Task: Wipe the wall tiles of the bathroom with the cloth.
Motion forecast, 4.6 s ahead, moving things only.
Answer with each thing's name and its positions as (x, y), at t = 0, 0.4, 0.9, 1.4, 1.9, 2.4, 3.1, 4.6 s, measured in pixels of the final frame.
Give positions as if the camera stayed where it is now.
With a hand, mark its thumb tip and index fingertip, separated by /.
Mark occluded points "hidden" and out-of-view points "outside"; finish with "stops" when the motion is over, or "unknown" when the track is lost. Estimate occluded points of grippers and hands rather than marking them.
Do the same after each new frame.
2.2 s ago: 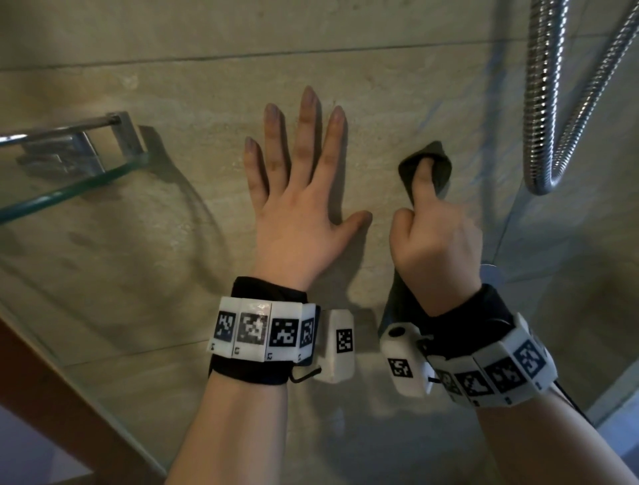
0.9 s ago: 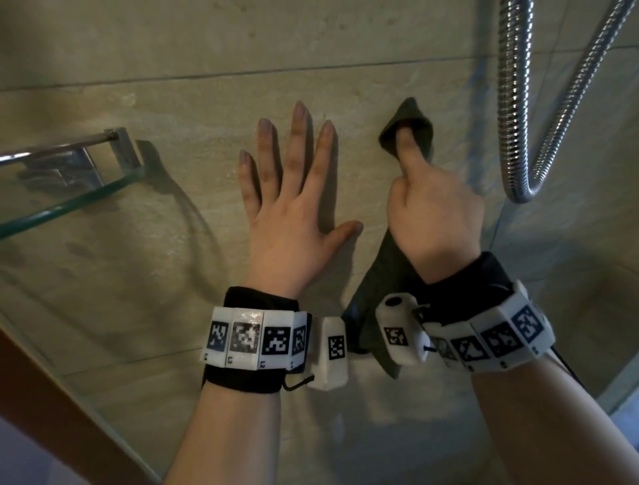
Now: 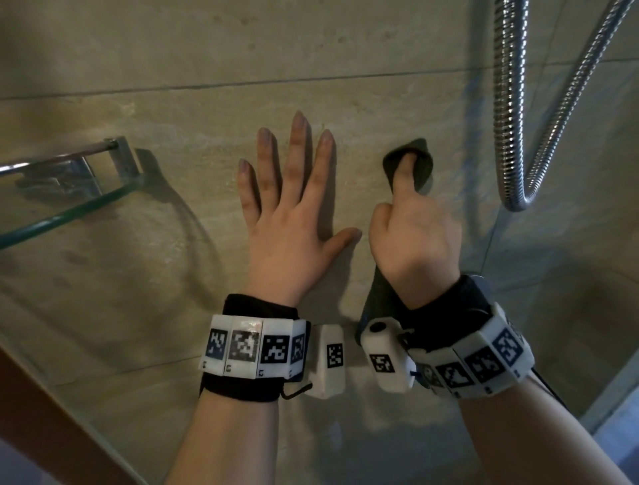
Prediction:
dark green cloth: (383, 298) (376, 295) (395, 275) (380, 346) (409, 361) (476, 350) (502, 373) (486, 368)
left hand: (356, 227)/(317, 134) (357, 226)/(318, 135) (356, 229)/(320, 134) (345, 252)/(326, 176) (355, 262)/(340, 193) (410, 237)/(386, 186) (418, 245)/(387, 208) (431, 254)/(369, 213)
right hand: (386, 200)/(407, 146) (377, 199)/(412, 147) (405, 176)/(429, 118) (381, 273)/(378, 227) (408, 293)/(402, 248) (453, 284)/(437, 241) (471, 300)/(446, 260) (467, 300)/(443, 264)

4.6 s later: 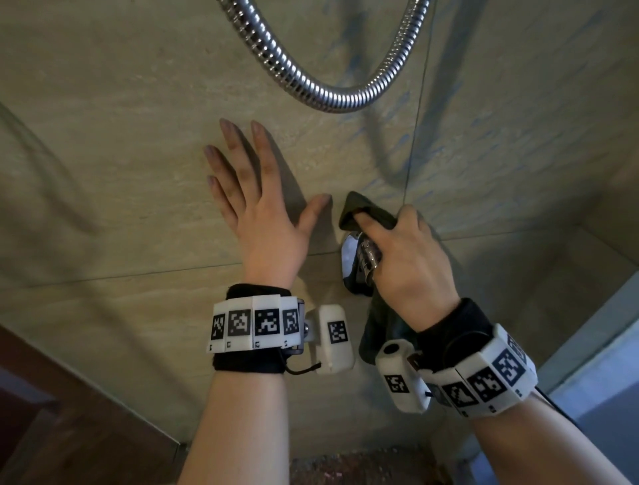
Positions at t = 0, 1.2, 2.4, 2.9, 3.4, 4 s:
dark green cloth: (381, 318) (390, 320) (411, 323) (409, 329) (408, 326) (403, 312)
left hand: (329, 189)/(248, 133) (342, 200)/(250, 138) (356, 202)/(253, 145) stops
right hand: (376, 246)/(357, 205) (377, 242)/(356, 199) (417, 254)/(397, 203) (414, 265)/(395, 213) (409, 256)/(389, 201) (412, 239)/(400, 180)

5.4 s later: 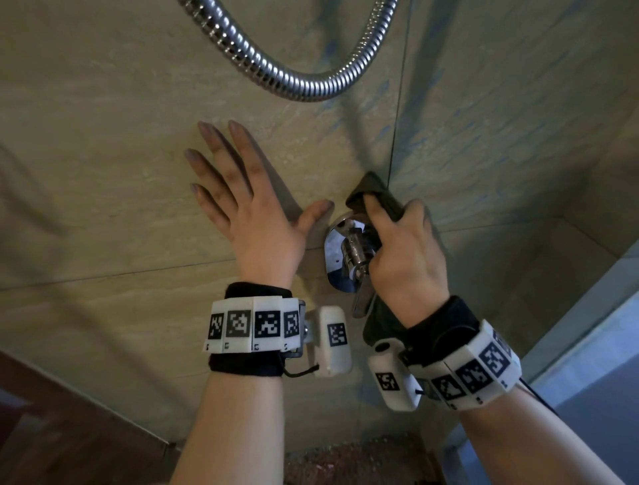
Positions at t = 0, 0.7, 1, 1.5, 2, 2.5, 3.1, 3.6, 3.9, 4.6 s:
dark green cloth: (381, 320) (387, 315) (375, 316) (388, 306) (396, 290) (395, 288) (373, 295) (355, 285) (348, 294) (370, 269)
left hand: (336, 196)/(228, 137) (336, 197)/(229, 138) (332, 198)/(228, 139) (336, 197)/(228, 139) (335, 197)/(228, 138) (336, 198)/(229, 139) (284, 177)/(230, 116) (232, 108)/(187, 55) (233, 113)/(191, 61) (228, 115)/(186, 63)
right hand: (378, 247)/(365, 189) (389, 240)/(374, 178) (362, 239)/(344, 186) (386, 225)/(365, 168) (407, 210)/(387, 147) (406, 207)/(388, 140) (352, 209)/(324, 142) (339, 198)/(317, 133) (332, 212)/(319, 147) (369, 183)/(364, 108)

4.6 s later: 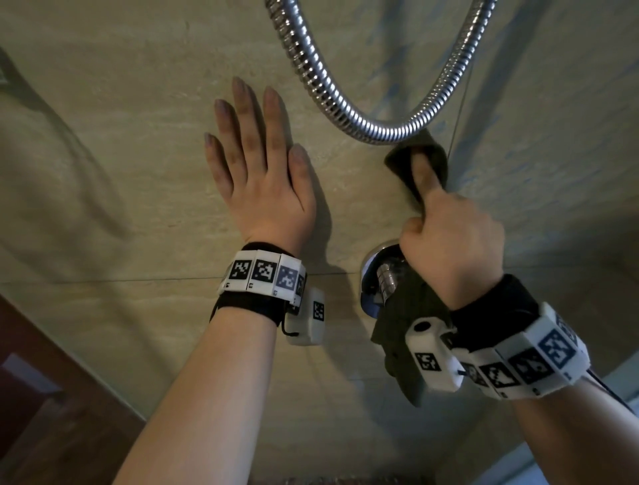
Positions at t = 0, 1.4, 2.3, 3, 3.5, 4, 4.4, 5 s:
dark green cloth: (409, 300) (411, 302) (393, 293) (379, 309) (385, 304) (400, 269) (392, 261) (394, 280)
left hand: (290, 145)/(258, 97) (292, 145)/(261, 97) (288, 116)/(251, 57) (288, 115)/(254, 55) (290, 118)/(253, 58) (288, 98)/(254, 28) stops
right hand: (414, 215)/(416, 144) (414, 225)/(420, 146) (394, 211)/(387, 132) (371, 231)/(368, 153) (387, 227)/(396, 143) (404, 180)/(406, 147) (394, 177)/(397, 156) (398, 190)/(408, 122)

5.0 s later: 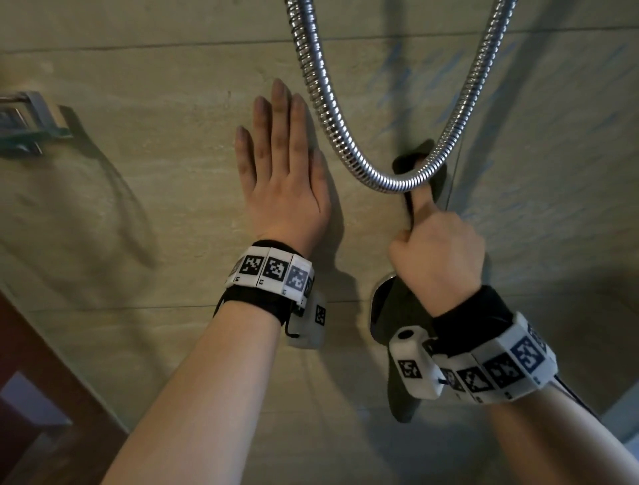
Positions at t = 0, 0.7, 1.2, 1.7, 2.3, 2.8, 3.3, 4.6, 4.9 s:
dark green cloth: (403, 308) (386, 310) (382, 307) (392, 297) (400, 282) (383, 296) (373, 278) (373, 238) (374, 250)
left hand: (309, 146)/(281, 95) (315, 114)/(281, 65) (314, 126)/(287, 62) (318, 135)/(287, 59) (315, 133)/(286, 65) (319, 124)/(289, 63) (317, 61)/outside (313, 77)/outside (311, 73)/outside
right hand: (405, 226)/(412, 167) (376, 228)/(366, 215) (383, 225)/(385, 215) (396, 217)/(399, 196) (402, 199)/(407, 169) (374, 207)/(372, 175) (354, 190)/(360, 112) (360, 133)/(390, 50) (361, 161)/(397, 71)

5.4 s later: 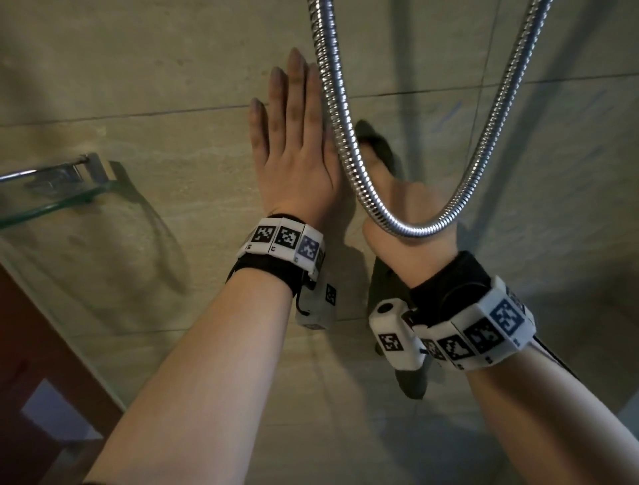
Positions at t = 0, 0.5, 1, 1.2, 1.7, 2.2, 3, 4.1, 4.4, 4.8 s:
dark green cloth: (385, 282) (396, 267) (395, 274) (407, 262) (401, 285) (378, 262) (413, 315) (529, 372) (514, 338) (522, 356)
left hand: (333, 118)/(306, 63) (338, 123)/(312, 66) (316, 130)/(296, 84) (301, 147)/(280, 89) (329, 128)/(303, 66) (321, 125)/(304, 75) (338, 175)/(320, 116) (482, 283)/(494, 300) (498, 273)/(525, 286) (451, 260)/(469, 274)
right hand: (372, 206)/(370, 144) (393, 180)/(414, 99) (388, 193)/(409, 115) (420, 175)/(449, 87) (400, 209)/(417, 151) (363, 175)/(366, 181) (381, 253)/(367, 236) (528, 327)/(512, 340) (522, 358)/(522, 355) (595, 339)/(546, 333)

